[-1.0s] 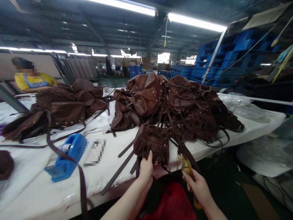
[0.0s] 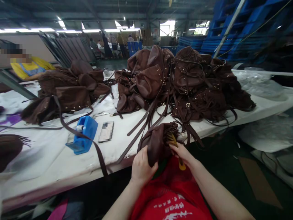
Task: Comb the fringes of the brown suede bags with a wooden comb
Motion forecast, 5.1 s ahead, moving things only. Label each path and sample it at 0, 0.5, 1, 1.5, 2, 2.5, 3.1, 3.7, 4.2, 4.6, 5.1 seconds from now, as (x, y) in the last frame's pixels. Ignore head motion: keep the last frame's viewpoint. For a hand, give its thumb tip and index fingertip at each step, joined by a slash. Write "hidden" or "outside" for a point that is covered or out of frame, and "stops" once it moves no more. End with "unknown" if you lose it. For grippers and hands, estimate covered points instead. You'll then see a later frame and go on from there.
brown suede fringed bag: (158, 141) (133, 134) (131, 137) (139, 139) (137, 140) (139, 138) (139, 138) (136, 145) (136, 145) (132, 146) (133, 146)
yellow wooden comb: (175, 149) (148, 132) (137, 135) (148, 169) (148, 137) (156, 163) (163, 173) (158, 127) (160, 128) (142, 135) (154, 112)
left hand: (153, 160)/(147, 148) (125, 138)/(126, 137) (124, 136)/(128, 140) (129, 137)/(130, 139) (129, 140)/(130, 138) (126, 141)/(127, 140) (126, 141)/(128, 140) (141, 139)/(125, 132) (146, 151)/(131, 136) (146, 152)/(131, 136) (146, 152)/(129, 136)
right hand: (170, 146)/(168, 146) (149, 135)/(149, 137) (134, 139)/(141, 137) (144, 184)/(152, 169) (146, 140)/(154, 138) (153, 168)/(161, 160) (160, 179)/(166, 168) (157, 128)/(157, 131) (166, 129)/(163, 129) (145, 134)/(144, 134) (155, 116)/(157, 117)

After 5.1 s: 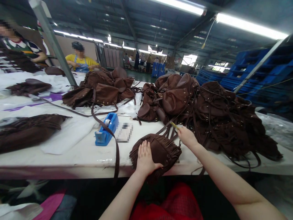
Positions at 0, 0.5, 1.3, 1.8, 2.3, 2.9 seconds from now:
brown suede fringed bag: (157, 155) (155, 154) (159, 154) (158, 157) (158, 158) (159, 166)
yellow wooden comb: (177, 128) (161, 134) (166, 126) (164, 128) (170, 127) (168, 143)
left hand: (161, 165)/(149, 143) (160, 163)/(140, 144) (160, 151)/(147, 136) (164, 133)/(166, 135) (160, 151)/(150, 137) (154, 155)/(144, 147)
right hand: (178, 132)/(177, 134) (166, 136)/(164, 136) (167, 128)/(168, 129) (167, 129)/(168, 130) (173, 129)/(173, 132) (173, 146)/(171, 146)

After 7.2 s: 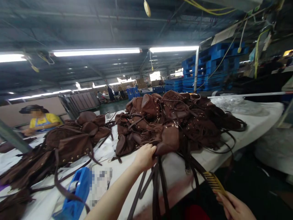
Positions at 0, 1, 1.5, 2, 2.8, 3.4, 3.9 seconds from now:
brown suede fringed bag: (161, 138) (145, 191) (146, 196) (148, 192) (152, 193) (146, 189) (149, 187)
yellow wooden comb: (219, 189) (165, 177) (154, 198) (160, 218) outside (166, 209) hidden
left hand: (154, 159)/(156, 154) (147, 207)/(146, 197) (135, 191)/(136, 181) (143, 189)/(140, 178) (144, 187)/(141, 177) (154, 188)/(159, 207) (152, 182)/(153, 193)
right hand: (219, 194)/(214, 194) (167, 180)/(170, 189) (158, 196)/(154, 197) outside/(162, 219) outside (162, 193)/(169, 218) unknown

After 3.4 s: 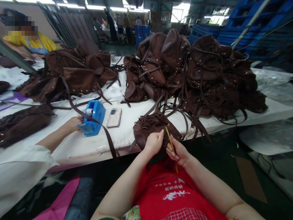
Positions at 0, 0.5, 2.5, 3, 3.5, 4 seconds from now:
yellow wooden comb: (171, 145) hidden hidden (162, 135) (154, 151) (163, 126)
left hand: (163, 131)/(163, 143) (159, 127)/(157, 134) (158, 123)/(158, 132) (159, 123)/(153, 130) (155, 129)/(156, 133) (137, 119)/(146, 121)

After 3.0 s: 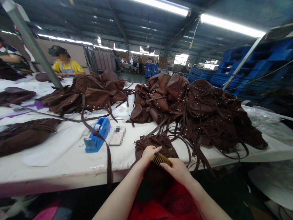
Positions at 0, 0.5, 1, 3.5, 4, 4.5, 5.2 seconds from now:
brown suede fringed bag: (156, 155) (157, 152) (160, 157) (160, 150) (159, 158) stops
yellow wooden comb: (164, 161) (156, 178) (166, 150) hidden (169, 159) (178, 197) (169, 195)
left hand: (162, 147)/(155, 153) (157, 153)/(158, 157) (141, 140)/(150, 143) (171, 161)/(172, 161) (161, 146)/(163, 143) (160, 151)/(161, 145) (171, 163)/(167, 167)
right hand: (161, 164)/(167, 169) (154, 178)/(163, 181) (166, 151)/(171, 153) unknown

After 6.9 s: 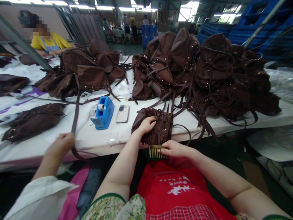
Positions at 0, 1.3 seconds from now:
yellow wooden comb: (161, 150) (189, 129)
left hand: (156, 122)/(157, 121) (170, 141)/(163, 127)
right hand: (159, 152)/(166, 156) (184, 128)/(184, 132)

